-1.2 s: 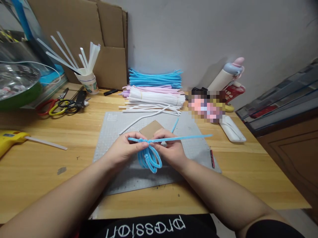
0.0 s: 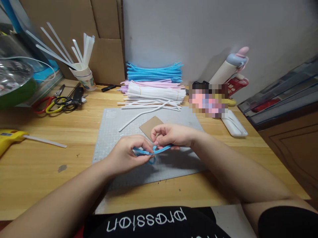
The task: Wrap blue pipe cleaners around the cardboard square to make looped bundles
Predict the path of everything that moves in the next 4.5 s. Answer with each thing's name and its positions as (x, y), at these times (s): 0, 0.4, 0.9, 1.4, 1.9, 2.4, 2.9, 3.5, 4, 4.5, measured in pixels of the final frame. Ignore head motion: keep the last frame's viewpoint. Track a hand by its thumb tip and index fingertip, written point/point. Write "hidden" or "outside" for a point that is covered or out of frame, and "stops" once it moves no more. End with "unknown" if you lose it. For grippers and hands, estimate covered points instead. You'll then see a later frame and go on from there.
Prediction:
looped blue pipe cleaner bundle: (152, 153) (142, 144) (142, 142) (139, 140) (135, 136) (134, 135) (133, 134) (134, 137) (136, 135) (140, 141)
left hand: (153, 155)/(153, 157) (145, 133)/(139, 133) (144, 130)/(140, 130) (140, 126)/(135, 126) (134, 122)/(128, 123) (132, 122)/(126, 122) (131, 121)/(125, 122) (135, 123)/(128, 123) (133, 122)/(127, 123) (141, 129)/(136, 129)
right hand: (154, 145)/(153, 142) (155, 138)/(150, 139) (148, 138)/(150, 144) (151, 135)/(152, 133) (146, 142)/(144, 141) (149, 139)/(146, 142) (148, 141)/(145, 142) (149, 141)/(142, 146) (143, 145)/(152, 148) (152, 132)/(149, 134)

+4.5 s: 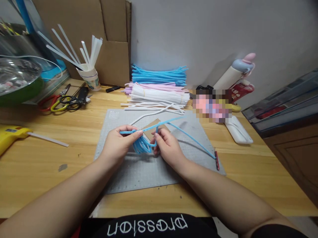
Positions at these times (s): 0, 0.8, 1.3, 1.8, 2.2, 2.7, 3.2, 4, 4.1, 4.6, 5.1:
looped blue pipe cleaner bundle: (143, 143) (141, 141) (142, 143) (146, 138) (148, 137) (150, 138) (150, 138) (156, 137) (156, 138) (154, 138) (151, 132)
left hand: (145, 131)/(138, 132) (140, 127)/(134, 126) (142, 129)/(138, 130) (137, 126)/(138, 127) (139, 129)/(137, 131) (145, 134)/(141, 135) (147, 135)/(144, 134) (148, 138)/(148, 136) (148, 138)/(148, 136) (147, 138)/(148, 136) (143, 133)/(142, 133)
right hand: (154, 135)/(152, 136) (149, 138)/(143, 138) (147, 142)/(138, 148) (139, 150)/(147, 126) (148, 140)/(151, 137) (152, 137)/(156, 135) (151, 139)/(155, 138) (150, 139)/(145, 132) (150, 137)/(145, 133) (155, 135)/(153, 128) (158, 134)/(159, 125)

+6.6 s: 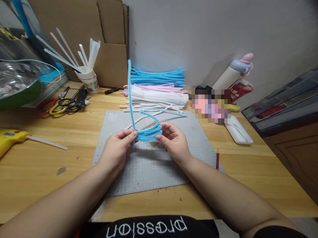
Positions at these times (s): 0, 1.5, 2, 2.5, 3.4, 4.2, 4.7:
right hand: (155, 137)/(158, 128) (156, 133)/(153, 126) (153, 135)/(153, 128) (154, 133)/(150, 126) (153, 134)/(149, 129) (155, 131)/(154, 131) (154, 136)/(152, 128)

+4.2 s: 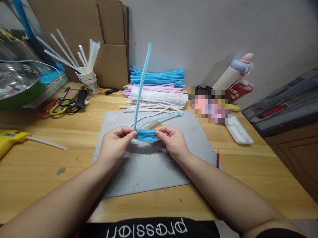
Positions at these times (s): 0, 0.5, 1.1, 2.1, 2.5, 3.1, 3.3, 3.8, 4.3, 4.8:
looped blue pipe cleaner bundle: (147, 136) (146, 134) (150, 144) (148, 148) (148, 148) (149, 149) (149, 150) (150, 151) (151, 151) (153, 159)
left hand: (139, 132)/(134, 132) (138, 131)/(134, 131) (145, 137)/(142, 137) (149, 143)/(144, 140) (148, 143)/(146, 137) (149, 143)/(145, 141) (149, 144)/(144, 142) (148, 143)/(144, 142) (148, 144)/(146, 141) (150, 150)/(146, 152)
right hand: (155, 132)/(154, 132) (154, 136)/(151, 128) (152, 139)/(154, 140) (148, 145)/(144, 147) (148, 145)/(143, 146) (148, 144)/(147, 144) (147, 146)/(146, 144) (147, 144)/(147, 143) (151, 140)/(151, 142) (135, 134)/(137, 118)

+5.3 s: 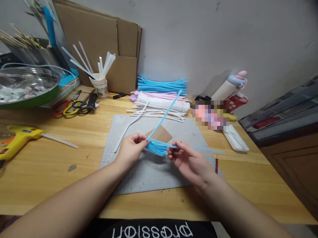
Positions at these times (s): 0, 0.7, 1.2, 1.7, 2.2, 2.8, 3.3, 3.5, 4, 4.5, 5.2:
looped blue pipe cleaner bundle: (157, 147) (147, 150) (150, 145) (154, 147) (156, 148) (156, 148) (156, 149) (156, 149) (156, 146) (158, 152) (159, 159)
left hand: (152, 141)/(149, 140) (152, 148)/(151, 145) (149, 139)/(148, 139) (153, 140)/(150, 140) (154, 141)/(152, 139) (154, 141)/(151, 137) (154, 140)/(151, 139) (154, 140)/(151, 139) (151, 138)/(148, 138) (154, 142)/(152, 143) (155, 148)/(154, 149)
right hand: (177, 141)/(175, 144) (147, 145)/(140, 148) (149, 140)/(151, 144) (151, 140)/(153, 142) (151, 140)/(151, 140) (152, 140)/(153, 141) (152, 140)/(152, 140) (151, 141)/(152, 140) (164, 143)/(161, 146) (159, 147)/(158, 152) (154, 150)/(154, 150)

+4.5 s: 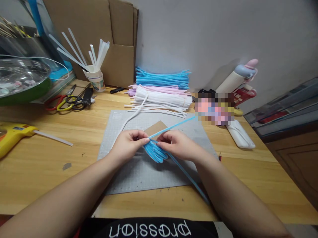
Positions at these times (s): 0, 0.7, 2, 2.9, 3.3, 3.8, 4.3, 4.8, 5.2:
looped blue pipe cleaner bundle: (156, 150) (157, 158) (152, 141) (153, 151) (154, 155) stops
left hand: (152, 140)/(149, 140) (153, 146)/(152, 147) (145, 133)/(142, 133) (150, 145)/(152, 147) (154, 144)/(151, 145) (154, 143)/(151, 144) stops
right hand: (158, 144)/(156, 149) (152, 148)/(152, 148) (165, 137)/(161, 138) (154, 143)/(153, 145) (155, 143)/(152, 143) (154, 144)/(154, 144) (156, 145)/(154, 147) (152, 144)/(153, 144) (153, 145)/(152, 146)

